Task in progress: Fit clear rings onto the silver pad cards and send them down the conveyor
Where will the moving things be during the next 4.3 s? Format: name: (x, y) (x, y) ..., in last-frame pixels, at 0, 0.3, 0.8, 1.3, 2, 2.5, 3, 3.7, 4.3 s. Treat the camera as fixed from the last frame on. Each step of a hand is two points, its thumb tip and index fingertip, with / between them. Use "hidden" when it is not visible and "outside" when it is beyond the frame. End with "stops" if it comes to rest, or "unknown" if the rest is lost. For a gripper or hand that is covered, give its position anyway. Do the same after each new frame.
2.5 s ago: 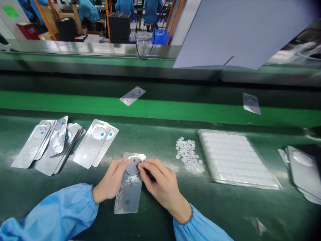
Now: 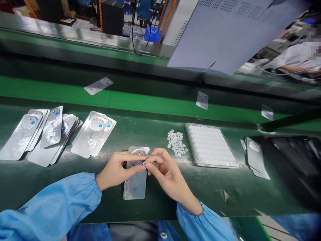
silver pad card: (136, 174) (135, 172) (135, 171) (134, 172) (133, 169) (121, 119) (108, 67) stops
silver pad card: (98, 86) (98, 86) (98, 86) (98, 86) (98, 86) (98, 86) (84, 63) (132, 172) (131, 176)
small clear ring: (145, 163) (143, 164) (144, 162) (143, 158) (140, 155) hidden hidden hidden hidden
left hand: (146, 168)/(147, 159) (143, 166)/(146, 162) (142, 164)/(145, 158) (141, 164)/(141, 145) (140, 157)/(132, 138) unknown
right hand: (148, 163)/(151, 157) (144, 163)/(146, 162) (143, 164)/(143, 170) (144, 160)/(143, 167) (141, 154)/(142, 162) (150, 155)/(139, 158) (148, 151)/(135, 156) (153, 174)/(148, 172) (146, 161)/(140, 159)

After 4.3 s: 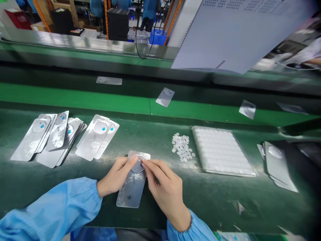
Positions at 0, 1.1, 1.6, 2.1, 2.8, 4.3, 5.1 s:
silver pad card: (133, 180) (135, 179) (212, 173) (285, 168) stops
silver pad card: (165, 97) (165, 97) (165, 97) (159, 83) (137, 178) hidden (147, 199)
small clear ring: hidden hidden hidden hidden hidden (189, 160) (150, 164)
left hand: (139, 156)/(136, 173) (150, 159)/(142, 151) (169, 155)/(167, 140) (172, 87)/(166, 91) (148, 160)/(144, 147) unknown
right hand: (148, 165)/(142, 163) outside/(266, 235) unknown

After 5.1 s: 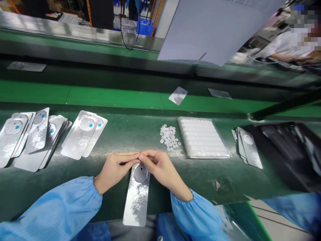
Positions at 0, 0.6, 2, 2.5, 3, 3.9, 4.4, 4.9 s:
silver pad card: (137, 193) (137, 193) (138, 190) (138, 190) (138, 190) (143, 185) (75, 77) (34, 85)
silver pad card: (178, 95) (178, 95) (178, 95) (178, 95) (178, 95) (178, 95) (178, 95) (162, 123)
small clear ring: (139, 157) (140, 155) (144, 173) (144, 172) (145, 171) hidden hidden hidden
left hand: (140, 162)/(144, 156) (139, 158)/(140, 155) (143, 185)/(145, 167) (144, 184)/(146, 167) (144, 184)/(146, 167) (148, 179)/(142, 162) (81, 67)/(80, 67) unknown
right hand: (138, 156)/(138, 164) (141, 155)/(139, 159) (146, 170)/(145, 178) (145, 170)/(146, 180) (145, 170)/(146, 180) (145, 181)/(147, 191) (161, 158)/(150, 161) (157, 162)/(149, 165)

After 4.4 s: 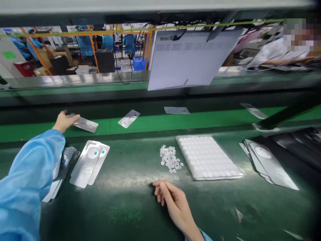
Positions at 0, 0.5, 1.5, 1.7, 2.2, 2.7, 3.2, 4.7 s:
silver pad card: (84, 123) (49, 137) stops
silver pad card: (129, 118) (129, 139) (127, 206) (127, 208) (127, 207) (128, 207) (128, 208) (139, 207)
right hand: (160, 182)/(152, 187) (157, 187)/(152, 191) (148, 195)/(141, 188) (142, 190)/(134, 185) (141, 190)/(136, 188) (141, 187)/(138, 186) (144, 189)/(139, 187) unknown

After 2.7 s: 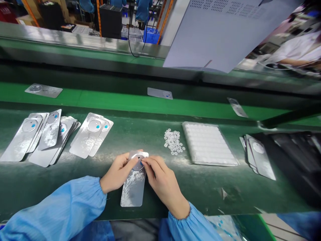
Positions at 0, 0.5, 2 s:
silver pad card: (134, 179) (134, 180) (144, 180)

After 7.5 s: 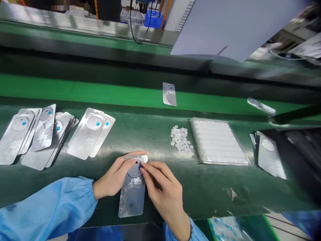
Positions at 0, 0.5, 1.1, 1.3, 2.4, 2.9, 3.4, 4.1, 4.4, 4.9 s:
small clear ring: hidden hidden hidden hidden hidden (152, 172) (148, 174) (147, 173) (144, 171) (144, 171)
right hand: (145, 170)/(139, 165) (145, 169)/(140, 168) (215, 188)/(213, 188) (257, 212)/(252, 211) unknown

